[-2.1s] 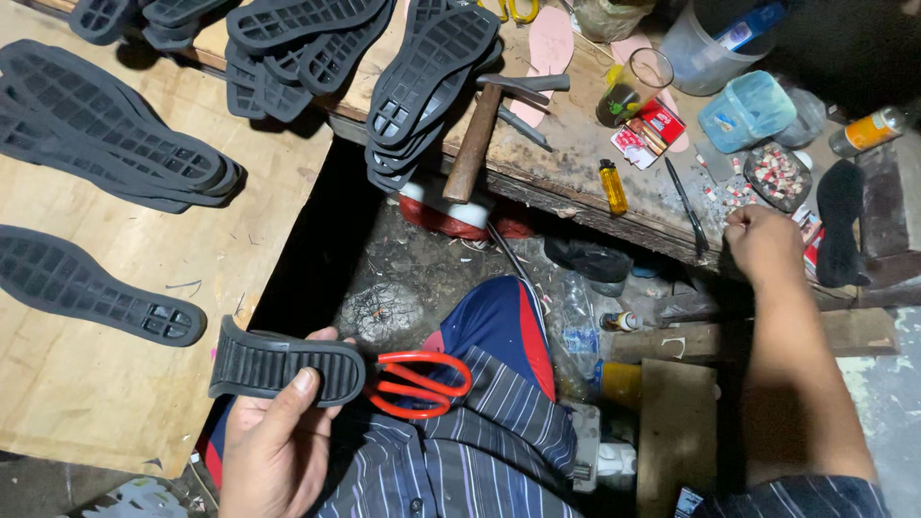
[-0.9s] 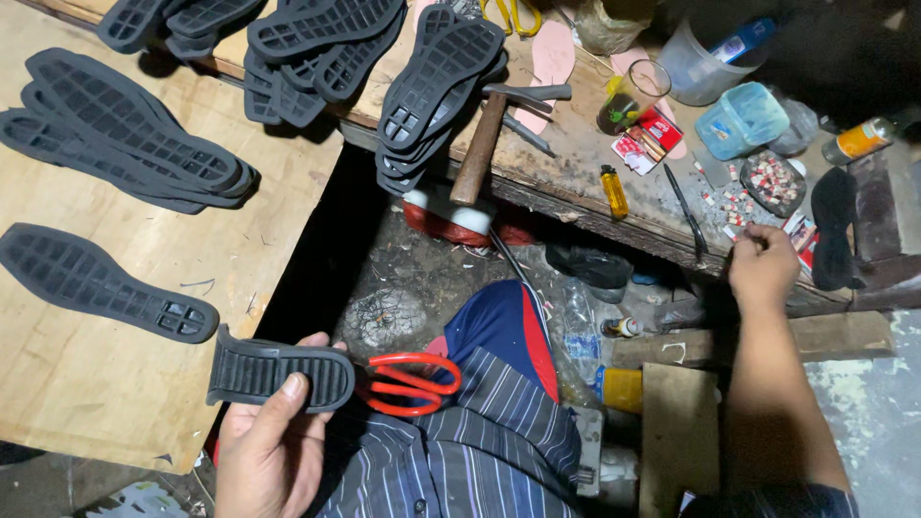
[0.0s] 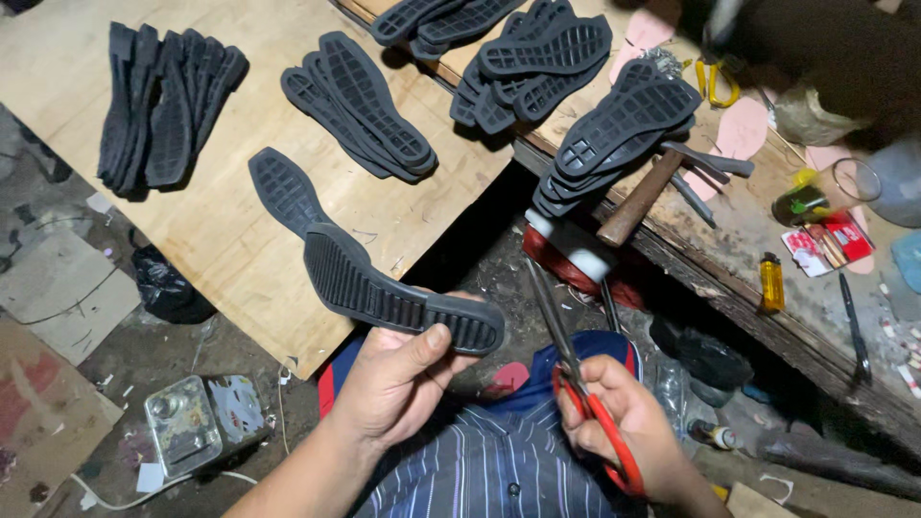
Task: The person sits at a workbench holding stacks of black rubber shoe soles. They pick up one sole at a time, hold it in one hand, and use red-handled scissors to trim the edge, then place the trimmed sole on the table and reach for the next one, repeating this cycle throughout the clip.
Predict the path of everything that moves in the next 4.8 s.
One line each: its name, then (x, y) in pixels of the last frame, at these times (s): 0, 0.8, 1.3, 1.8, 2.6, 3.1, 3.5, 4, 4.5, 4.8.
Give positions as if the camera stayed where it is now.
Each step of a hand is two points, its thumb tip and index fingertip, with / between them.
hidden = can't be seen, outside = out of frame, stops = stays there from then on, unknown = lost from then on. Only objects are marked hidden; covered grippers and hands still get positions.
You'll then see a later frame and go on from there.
black rubber shoe sole: (391, 302) (418, 309) (417, 297) (443, 298) (528, 283) (502, 260) (494, 269) (466, 262) (550, 338) (536, 289)
red-handled scissors: (571, 377) (593, 390) (604, 388) (614, 386) (646, 374) (635, 382) (617, 378) (637, 355) (624, 336) (617, 349)
left hand: (442, 332)/(455, 293) (451, 337)/(462, 314) (469, 338)/(476, 322) (482, 335)/(488, 317) (537, 305)/(542, 294) (529, 285)/(532, 271) (519, 295)/(523, 285) (528, 307)/(528, 292) (512, 275)/(544, 265) (519, 292)/(556, 275)
right hand: (574, 437)/(569, 382) (577, 449)/(600, 387) (593, 444)/(610, 384) (608, 445)/(626, 390) (631, 436)/(652, 366) (626, 431)/(643, 375) (610, 429)/(627, 374) (621, 393)/(617, 355) (590, 394)/(594, 337) (584, 392)/(606, 319)

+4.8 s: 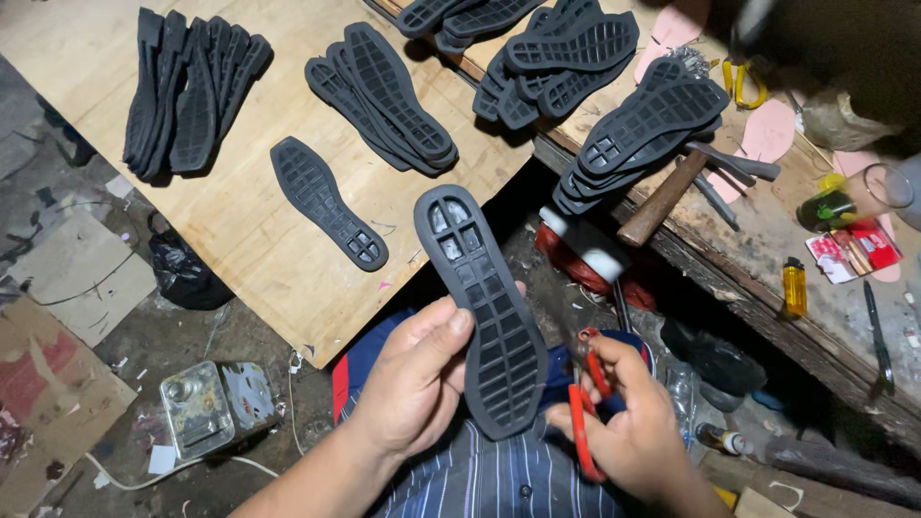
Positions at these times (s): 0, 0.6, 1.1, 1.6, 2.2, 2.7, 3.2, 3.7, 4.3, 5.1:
black rubber shoe sole: (486, 309) (485, 323) (487, 316) (442, 283) (470, 293) (455, 324) (444, 350) (451, 344) (463, 351) (451, 337)
red-handled scissors: (583, 371) (571, 362) (570, 358) (589, 366) (611, 295) (574, 344) (578, 376) (582, 373) (580, 375) (552, 379)
left hand: (465, 313)/(511, 295) (462, 324)/(499, 309) (467, 326)/(504, 306) (405, 279)/(439, 241) (424, 292)/(456, 305) (446, 323)/(454, 288) (429, 344)/(443, 308) (436, 342)/(449, 309) (446, 348)/(460, 326) (395, 302)/(398, 275)
right hand: (545, 415)/(574, 339) (560, 410)/(593, 363) (560, 404)/(591, 360) (567, 393)/(579, 348) (563, 355)/(562, 303) (555, 399)/(550, 329) (581, 449)/(594, 368) (586, 439)/(595, 370) (592, 428)/(593, 368) (539, 439)/(558, 367)

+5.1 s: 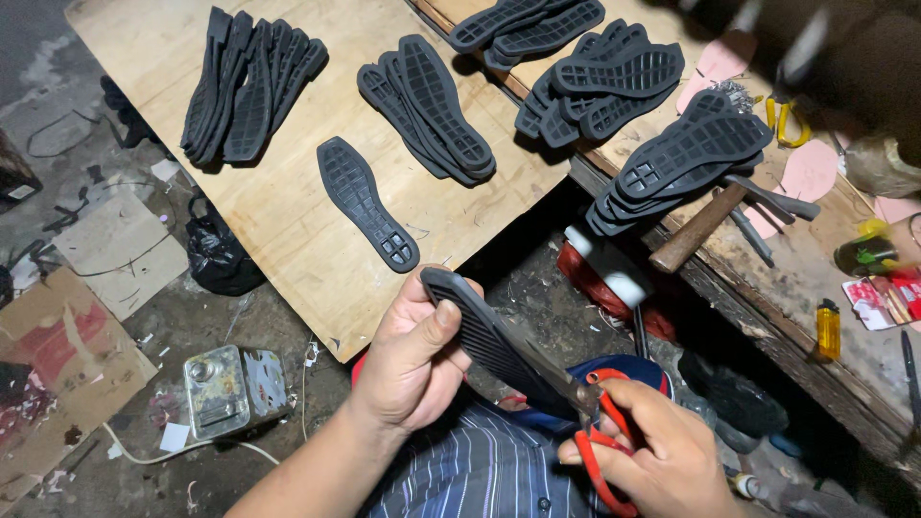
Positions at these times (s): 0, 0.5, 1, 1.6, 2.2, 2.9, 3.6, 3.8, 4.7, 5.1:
black rubber shoe sole: (497, 345) (500, 346) (503, 348) (507, 349) (497, 348) (484, 343) (508, 352) (505, 353) (562, 363) (488, 302)
red-handled scissors: (584, 399) (584, 396) (583, 392) (584, 388) (596, 401) (614, 404) (572, 420) (570, 418) (689, 328) (636, 352)
left hand: (447, 306)/(450, 280) (457, 311)/(458, 290) (464, 314)/(468, 297) (476, 322)/(484, 307) (475, 334)/(484, 317) (473, 344)/(482, 326) (464, 306)/(470, 286) (460, 304)/(464, 283) (548, 403)/(513, 404) (488, 338)/(514, 311)
right hand: (568, 457)/(591, 387) (568, 446)/(596, 388) (557, 440)/(594, 385) (561, 441)/(596, 384) (579, 465)/(600, 421) (610, 460)/(640, 403) (576, 480)/(560, 433) (578, 481)/(560, 431) (609, 360)/(647, 320) (573, 411)/(595, 360)

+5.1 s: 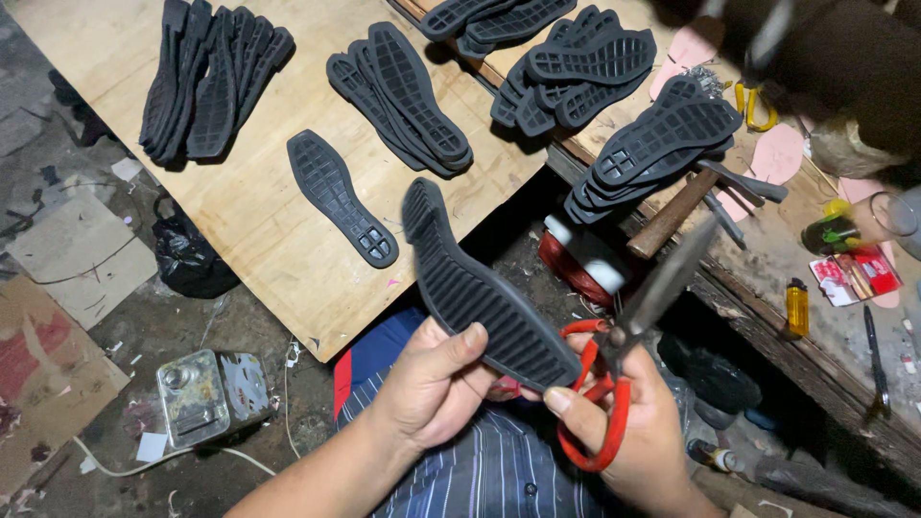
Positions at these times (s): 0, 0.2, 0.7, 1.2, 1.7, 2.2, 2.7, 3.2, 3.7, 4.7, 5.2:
black rubber shoe sole: (472, 295) (428, 279) (410, 273) (409, 277) (407, 280) (424, 284) (436, 291) (417, 274) (422, 280) (473, 307) (469, 345)
red-handled scissors: (620, 338) (591, 380) (589, 393) (590, 399) (587, 394) (588, 390) (588, 386) (590, 374) (561, 387) stops
left hand: (473, 331)/(499, 302) (440, 304)/(464, 277) (427, 298)/(445, 267) (428, 306)/(445, 271) (428, 307)/(444, 275) (443, 310)/(454, 288) (455, 320)/(460, 299) (436, 300)/(435, 264) (440, 313)/(442, 287) (463, 327)/(473, 312) (453, 325)/(472, 309)
right hand: (560, 399)/(580, 348) (568, 432)/(592, 354) (579, 453)/(601, 392) (574, 455)/(594, 391) (574, 445)/(597, 389) (572, 439)/(596, 384) (570, 436)/(592, 381) (580, 428)/(599, 374) (544, 435)/(566, 375) (551, 434)/(563, 391) (540, 430)/(571, 370)

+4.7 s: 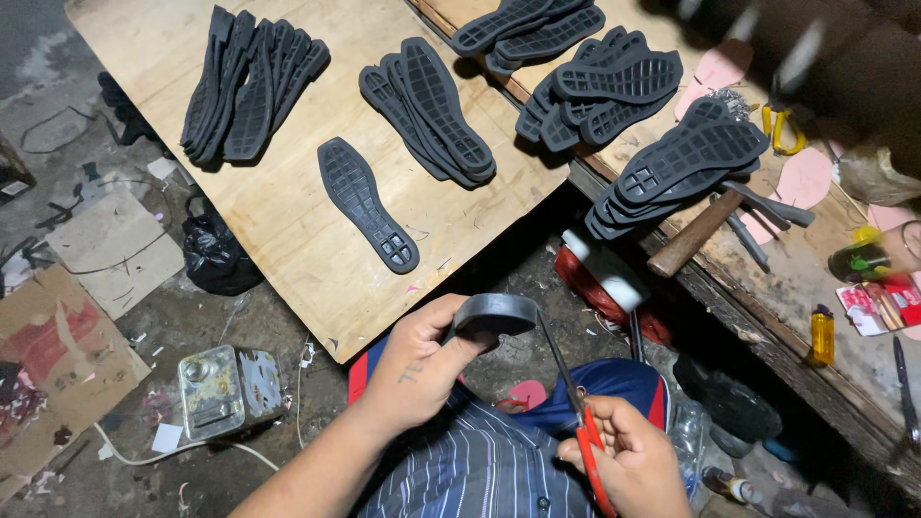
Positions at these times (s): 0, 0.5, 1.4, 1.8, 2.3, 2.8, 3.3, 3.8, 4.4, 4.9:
black rubber shoe sole: (494, 319) (490, 357) (523, 355) (500, 326) (399, 287) (411, 290) (400, 303) (402, 322) (433, 329) (438, 325)
red-handled scissors: (578, 403) (576, 397) (645, 373) (650, 378) (592, 391) (596, 395) (598, 382) (591, 378) (587, 397) (589, 394)
left hand: (484, 338)/(493, 324) (476, 336)/(494, 321) (529, 411)/(552, 385) (478, 376)/(503, 315) (437, 354)/(421, 247) (437, 353)/(425, 246) (454, 360)/(417, 248) (472, 368)/(439, 288) (474, 395)/(457, 268) (474, 390)/(488, 313)
right hand: (565, 452)/(578, 409) (555, 446)/(587, 388) (594, 440)/(596, 382) (584, 440)/(584, 372) (577, 447)/(610, 386) (580, 448)/(613, 393) (577, 432)/(611, 377) (575, 429)/(601, 380) (574, 450)/(598, 392) (572, 444)/(598, 391)

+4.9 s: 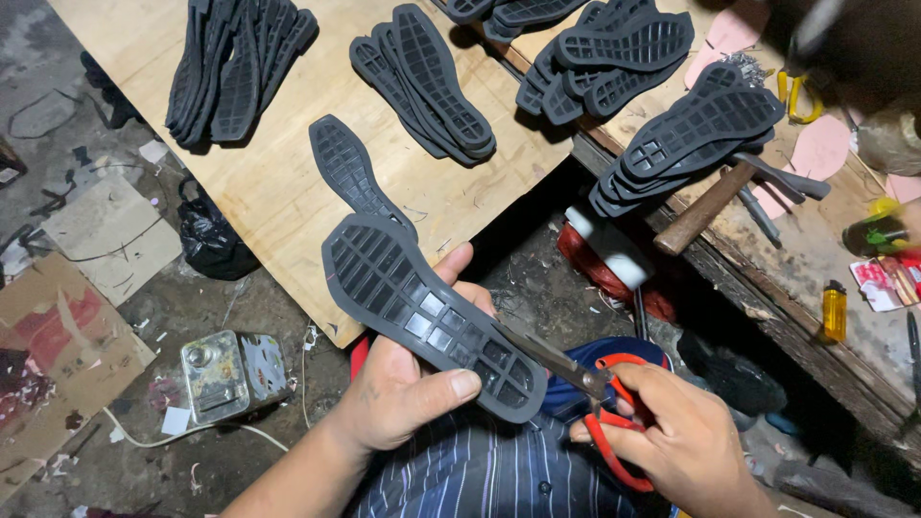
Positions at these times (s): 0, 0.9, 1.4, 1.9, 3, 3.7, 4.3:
black rubber shoe sole: (432, 317) (470, 320) (459, 326) (459, 399) (455, 406) (455, 412) (460, 396)
red-handled scissors: (593, 383) (562, 363) (611, 347) (635, 352) (636, 364) (631, 361) (632, 348)
left hand: (470, 385)/(484, 302) (366, 247)/(478, 237) (408, 259)/(502, 270) (432, 304)/(519, 343) (434, 312)/(524, 390) (444, 315)/(522, 396) (454, 306)/(524, 375)
right hand: (575, 434)/(602, 379) (543, 411)/(548, 378) (584, 402)/(625, 342) (637, 409)/(675, 341) (645, 418)/(677, 352) (639, 414)/(670, 350) (650, 404)/(673, 337)

